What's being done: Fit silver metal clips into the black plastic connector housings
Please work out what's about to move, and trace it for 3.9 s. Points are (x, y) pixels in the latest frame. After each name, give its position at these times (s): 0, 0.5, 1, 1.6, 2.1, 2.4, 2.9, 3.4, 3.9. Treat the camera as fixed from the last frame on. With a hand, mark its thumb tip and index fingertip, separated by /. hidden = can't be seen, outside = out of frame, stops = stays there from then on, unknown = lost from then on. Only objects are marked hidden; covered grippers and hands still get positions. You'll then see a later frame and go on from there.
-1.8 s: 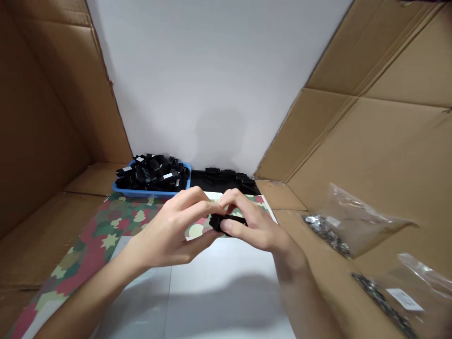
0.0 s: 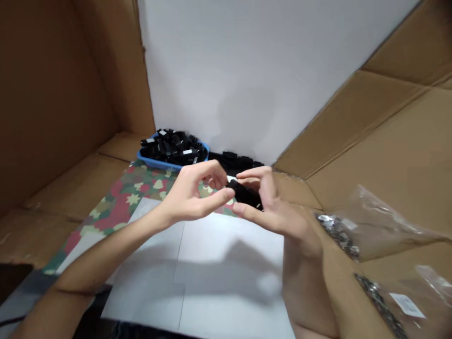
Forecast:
black plastic connector housing: (244, 195) (213, 281) (205, 279) (209, 271) (220, 282) (216, 282) (216, 279) stops
small white sticker label: hidden hidden hidden (180, 295) (178, 310) (194, 292) (209, 282) (208, 280) (209, 278)
left hand: (236, 190)/(225, 191) (171, 286)/(177, 270) (175, 302)/(182, 290) (175, 295)/(179, 299) (171, 312)/(167, 316) (192, 284)/(187, 290) (205, 277)/(203, 279) (204, 275)/(202, 279) (205, 273)/(203, 275)
right hand: (229, 201)/(235, 184) (210, 280)/(206, 273) (201, 280)/(198, 270) (203, 273)/(200, 264) (221, 271)/(215, 263) (225, 270)/(215, 270) (226, 264)/(213, 263) (226, 264)/(212, 261) (224, 261)/(214, 262)

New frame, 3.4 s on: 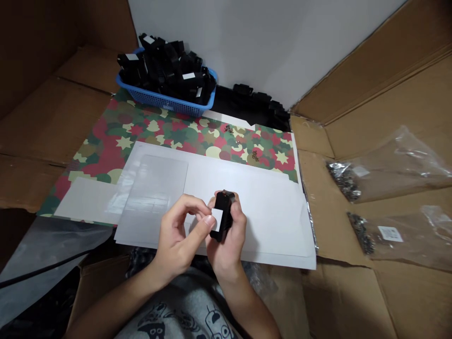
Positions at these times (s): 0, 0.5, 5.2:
left hand: (212, 215)/(209, 219) (211, 213)/(210, 215) (176, 221)/(181, 203)
right hand: (234, 204)/(216, 202) (232, 201)/(219, 203) (268, 116)/(270, 121)

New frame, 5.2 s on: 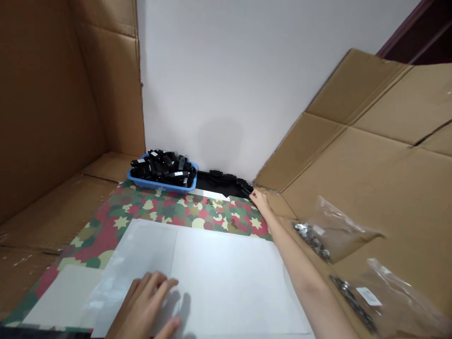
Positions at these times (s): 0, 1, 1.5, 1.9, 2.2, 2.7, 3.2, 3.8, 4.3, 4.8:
black plastic connector housing: (246, 191) (237, 262) (237, 262) (237, 262) (251, 246) (229, 192) (216, 184) stops
silver metal clip: hidden hidden (256, 219) (265, 218) (280, 197) (268, 156) (238, 181) (231, 182) (232, 182) hidden
left hand: (175, 308)/(180, 284) (236, 222)/(234, 217) (258, 217)/(250, 217) (253, 251)/(244, 237) (245, 243)/(238, 240) (218, 192)/(216, 194) (207, 188)/(214, 177) stops
right hand: (246, 193)/(249, 196) (258, 252)/(260, 257) (256, 225)/(256, 231) (267, 222)/(266, 227) (281, 199)/(280, 205) (268, 158)/(266, 167) (243, 183)/(247, 193) (234, 183)/(239, 194) (235, 184)/(241, 194) (232, 192)/(230, 181)

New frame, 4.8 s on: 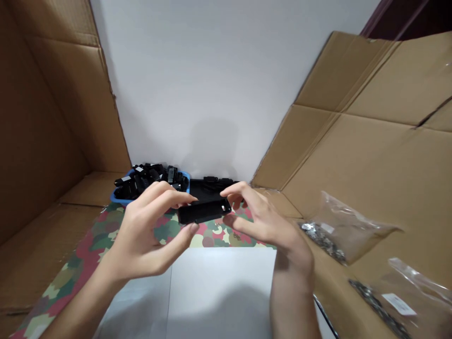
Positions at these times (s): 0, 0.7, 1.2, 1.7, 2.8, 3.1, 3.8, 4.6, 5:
black plastic connector housing: (204, 211) (191, 227) (192, 229) (193, 230) (182, 218) (183, 214) (230, 189) (237, 194) (221, 210)
silver metal clip: hidden hidden hidden hidden hidden hidden hidden (193, 188) (195, 204)
left hand: (191, 217)/(195, 206) (203, 225)/(197, 229) (205, 228)/(197, 231) (210, 231)/(199, 232) (197, 218)/(183, 219) (197, 215)/(185, 218) (203, 203)/(202, 207) (195, 184)/(188, 193) (197, 198)/(189, 208)
right hand: (225, 215)/(221, 201) (207, 231)/(203, 230) (207, 231)/(204, 233) (208, 233)/(206, 236) (198, 225)/(208, 220) (199, 220)/(208, 219) (239, 196)/(241, 192) (249, 200)/(251, 197) (235, 214)/(229, 211)

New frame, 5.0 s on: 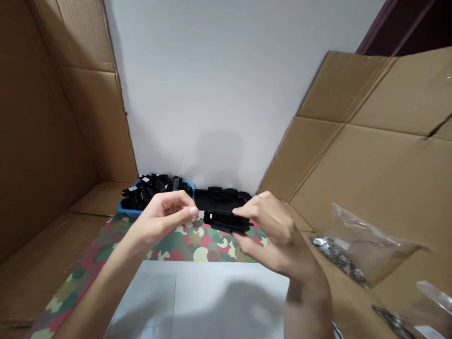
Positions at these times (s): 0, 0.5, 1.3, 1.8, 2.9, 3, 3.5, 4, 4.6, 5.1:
black plastic connector housing: (227, 221) (226, 223) (224, 222) (225, 215) (224, 234) (225, 234) (227, 228) (226, 227) (226, 232) (240, 221)
left hand: (203, 209)/(194, 219) (209, 211)/(199, 220) (208, 207)/(197, 218) (208, 201)/(210, 217) (209, 231)/(224, 223) (210, 231)/(223, 225) (213, 227)/(210, 221) (212, 225)/(207, 228) (213, 236)/(219, 227) (206, 220)/(204, 209)
right hand: (241, 226)/(235, 223) (238, 227)/(231, 228) (234, 225)/(228, 227) (236, 220)/(235, 218) (212, 232)/(219, 228) (212, 230)/(220, 228) (217, 227)/(220, 225) (220, 228)/(220, 226) (216, 232)/(224, 232) (225, 207)/(226, 208)

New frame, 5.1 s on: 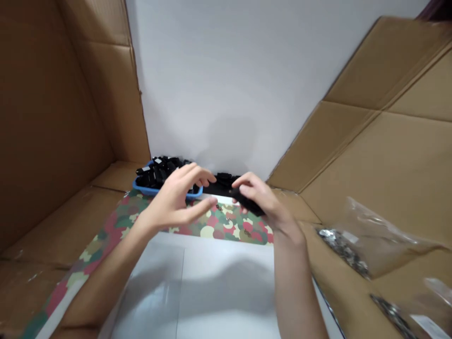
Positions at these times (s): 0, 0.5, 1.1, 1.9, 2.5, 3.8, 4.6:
black plastic connector housing: (248, 201) (262, 197) (270, 190) (262, 194) (264, 204) (253, 204) (212, 190)
small white sticker label: hidden hidden outside (182, 287) (262, 208) (252, 205) (212, 188)
left hand: (216, 196)/(214, 186) outside/(191, 322) outside/(189, 336) (181, 284)/(172, 294) (260, 207)/(253, 216) (255, 194)/(242, 204) (209, 185)/(208, 199)
right hand: (234, 186)/(234, 188) (256, 176)/(256, 183) (264, 171)/(269, 179) (252, 180)/(254, 177) (279, 177)/(258, 178) (265, 180)/(247, 181) (249, 177)/(243, 174)

